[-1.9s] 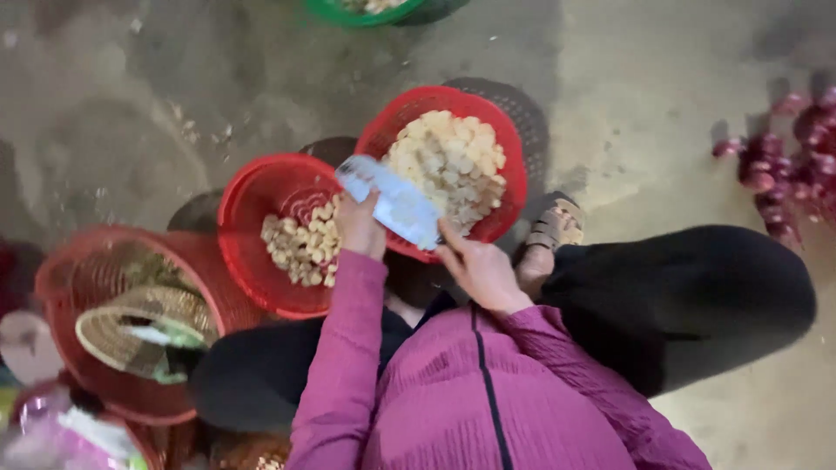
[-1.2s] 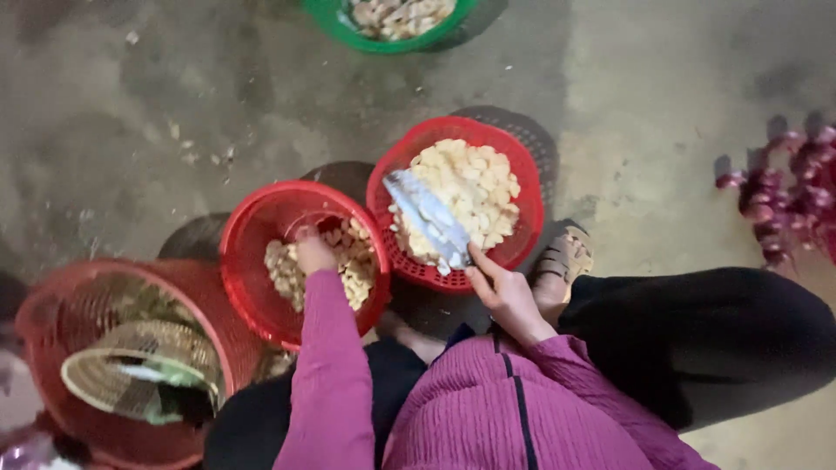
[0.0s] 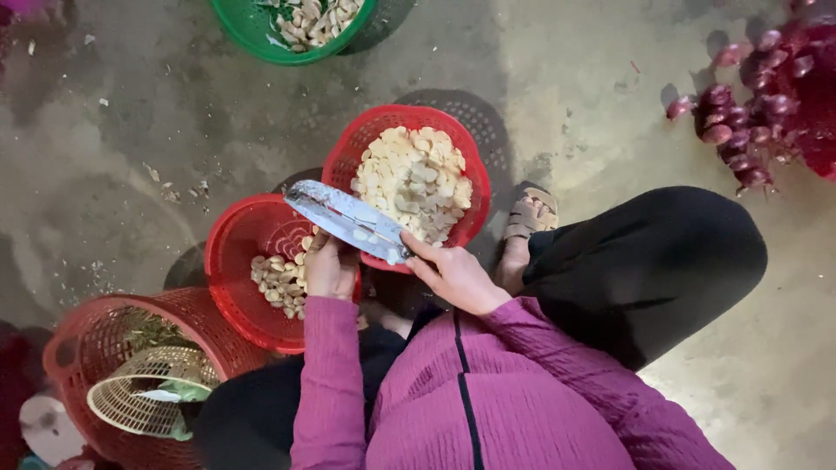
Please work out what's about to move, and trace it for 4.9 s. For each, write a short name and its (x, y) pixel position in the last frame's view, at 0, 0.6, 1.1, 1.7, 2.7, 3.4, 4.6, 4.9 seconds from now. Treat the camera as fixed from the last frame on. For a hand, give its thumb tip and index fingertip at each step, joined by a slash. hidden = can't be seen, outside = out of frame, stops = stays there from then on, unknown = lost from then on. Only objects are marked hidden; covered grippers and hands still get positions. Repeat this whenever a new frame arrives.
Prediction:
wide-bladed slicing knife: (351, 222) (351, 225) (362, 217) (385, 198) (360, 223) (354, 207) (355, 223) (358, 221)
peeled garlic clove: hidden hidden hidden hidden (310, 231) (345, 227) hidden hidden
left hand: (339, 230)/(334, 223) (353, 224)/(352, 221) (335, 214)/(331, 206) (362, 220)/(354, 209) (309, 238)/(300, 232) (353, 230)/(346, 224) (320, 211)/(323, 205) (338, 210)/(327, 211)
right hand: (412, 265)/(403, 238) (413, 268)/(403, 241) (418, 260)/(410, 229) (432, 256)/(431, 228) (412, 272)/(406, 245) (409, 258)/(401, 231) (411, 265)/(404, 235) (412, 264)/(404, 234)

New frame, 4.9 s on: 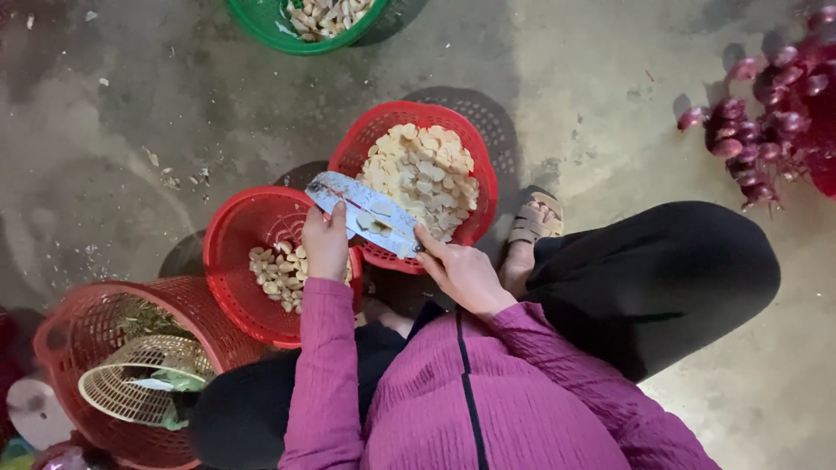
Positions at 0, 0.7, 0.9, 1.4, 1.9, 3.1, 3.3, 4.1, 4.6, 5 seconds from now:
wide-bladed slicing knife: (370, 214) (397, 207) (391, 216) (367, 216) (369, 203) (367, 208) (371, 201) (371, 214) stops
left hand: (348, 201)/(336, 202) (320, 231)/(308, 223) (299, 263)/(296, 268) (331, 216)/(327, 208) (362, 228)/(355, 220) (346, 217)/(349, 206) (351, 206)/(353, 193) (344, 211)/(338, 200) (333, 200)/(325, 192) (344, 197)/(332, 197)
right hand: (423, 260)/(415, 229) (440, 263)/(440, 236) (434, 267)/(433, 240) (418, 266)/(414, 238) (418, 253)/(412, 227) (419, 257)/(412, 235) (422, 250)/(415, 223) (423, 257)/(416, 229) stops

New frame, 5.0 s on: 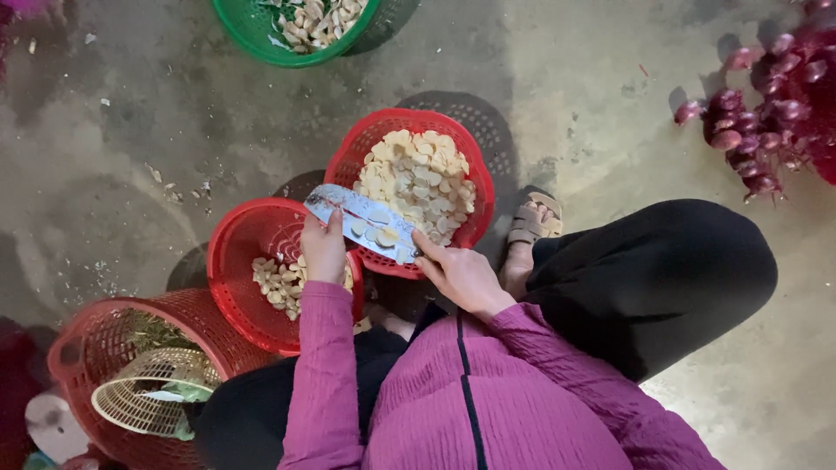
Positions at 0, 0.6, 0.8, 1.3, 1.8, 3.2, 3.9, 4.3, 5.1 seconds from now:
wide-bladed slicing knife: (366, 222) (368, 221) (376, 224) (393, 213) (381, 216) (356, 216) (361, 215) (364, 216) (380, 221)
left hand: (343, 205)/(332, 205) (351, 211)/(334, 208) (360, 207)/(350, 203) (270, 264)/(263, 267) (308, 250)/(296, 255) (342, 226)/(346, 217) (333, 205)/(336, 199) (342, 210)/(330, 202) (303, 267)/(286, 267)
right hand: (423, 264)/(414, 234) (422, 263)/(415, 233) (428, 269)/(426, 242) (435, 266)/(435, 239) (422, 262)/(419, 235) (415, 262)/(406, 236) (417, 258)/(409, 229) (419, 259)/(410, 228) (421, 264)/(420, 238)

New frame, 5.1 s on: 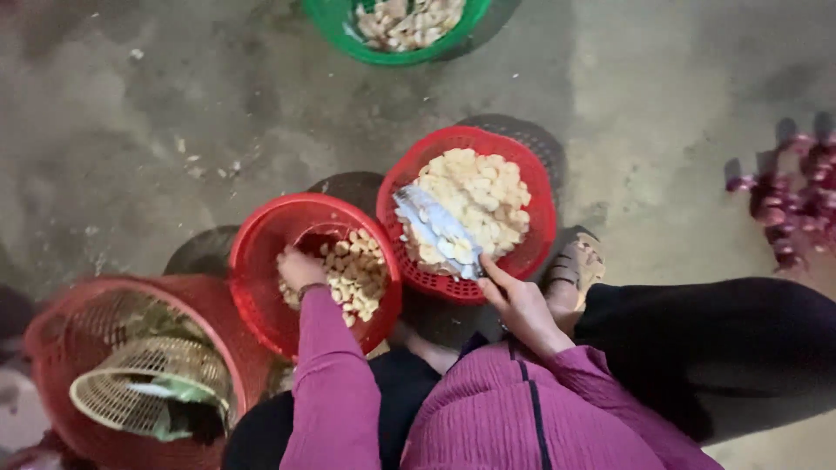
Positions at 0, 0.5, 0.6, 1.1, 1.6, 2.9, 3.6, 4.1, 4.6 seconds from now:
wide-bladed slicing knife: (439, 232) (419, 220) (418, 223) (423, 222) (426, 207) (424, 225) (458, 214) (450, 230) (409, 220)
left hand: (313, 254)/(296, 251) (407, 226)/(398, 225) (409, 229)/(405, 232) (396, 213)/(393, 215) (412, 231)/(406, 222) (398, 211)/(383, 206) (326, 235)/(329, 217) (305, 249)/(299, 254) (396, 227)/(384, 212)
right hand: (476, 287)/(476, 259) (464, 277)/(459, 255) (464, 278)/(458, 257) (471, 277)/(462, 255) (472, 267)/(466, 238) (471, 276)/(467, 245) (493, 280)/(496, 257) (484, 287)/(484, 260) (461, 278)/(457, 248)

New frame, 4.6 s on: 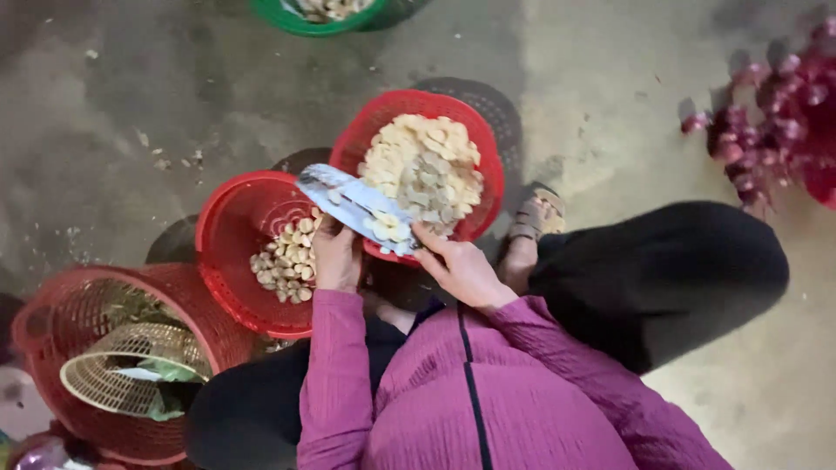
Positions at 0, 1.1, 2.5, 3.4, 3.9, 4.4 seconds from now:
wide-bladed slicing knife: (361, 209) (370, 211) (390, 199) (385, 208) (379, 197) (378, 208)
left hand: (358, 218)/(346, 205) (357, 217)/(357, 217) (360, 204)/(355, 198) (333, 221)/(329, 215) (374, 228)/(362, 227) (347, 198)/(359, 192)
right hand: (420, 259)/(414, 230) (425, 259)/(417, 234) (437, 252)/(435, 226) (433, 257)/(427, 229) (434, 248)/(426, 223) (433, 256)/(425, 227)

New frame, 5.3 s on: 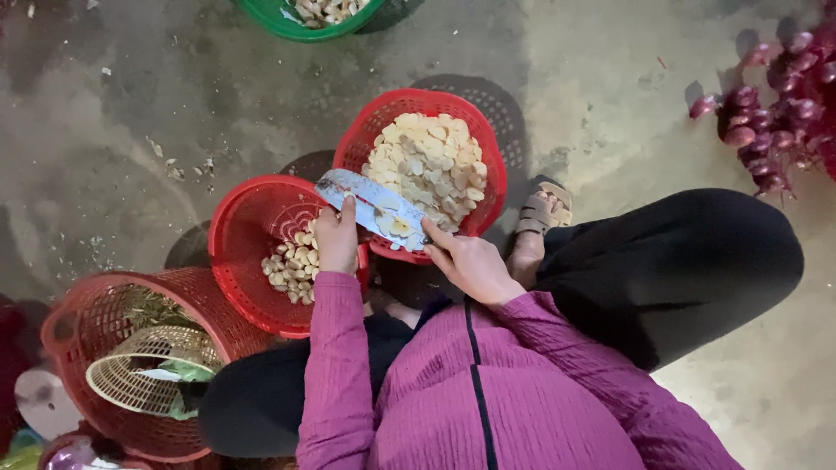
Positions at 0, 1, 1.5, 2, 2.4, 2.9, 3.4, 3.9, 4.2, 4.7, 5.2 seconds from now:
wide-bladed slicing knife: (375, 209) (402, 203) (367, 212) (372, 197) (362, 215) (373, 202) (375, 206) (375, 210) (402, 193) (463, 184) (396, 200)
left hand: (355, 197)/(353, 208) (336, 246)/(316, 242) (357, 213)/(351, 208) (370, 218)/(363, 212) (349, 198)/(361, 189) (349, 203)/(357, 206) (356, 198)/(350, 208) (354, 199)/(335, 191) (373, 205)/(358, 187) (321, 249)/(320, 242) (360, 207)/(357, 200)
right hand: (431, 251)/(424, 220) (445, 252)/(443, 225) (424, 257)/(414, 229) (428, 246)/(420, 220) (423, 258)/(412, 231) (430, 245)/(422, 215) (432, 247)/(424, 217) (431, 251)/(423, 220) (456, 238)/(448, 246) (497, 213)/(492, 212) (447, 251)/(441, 227)

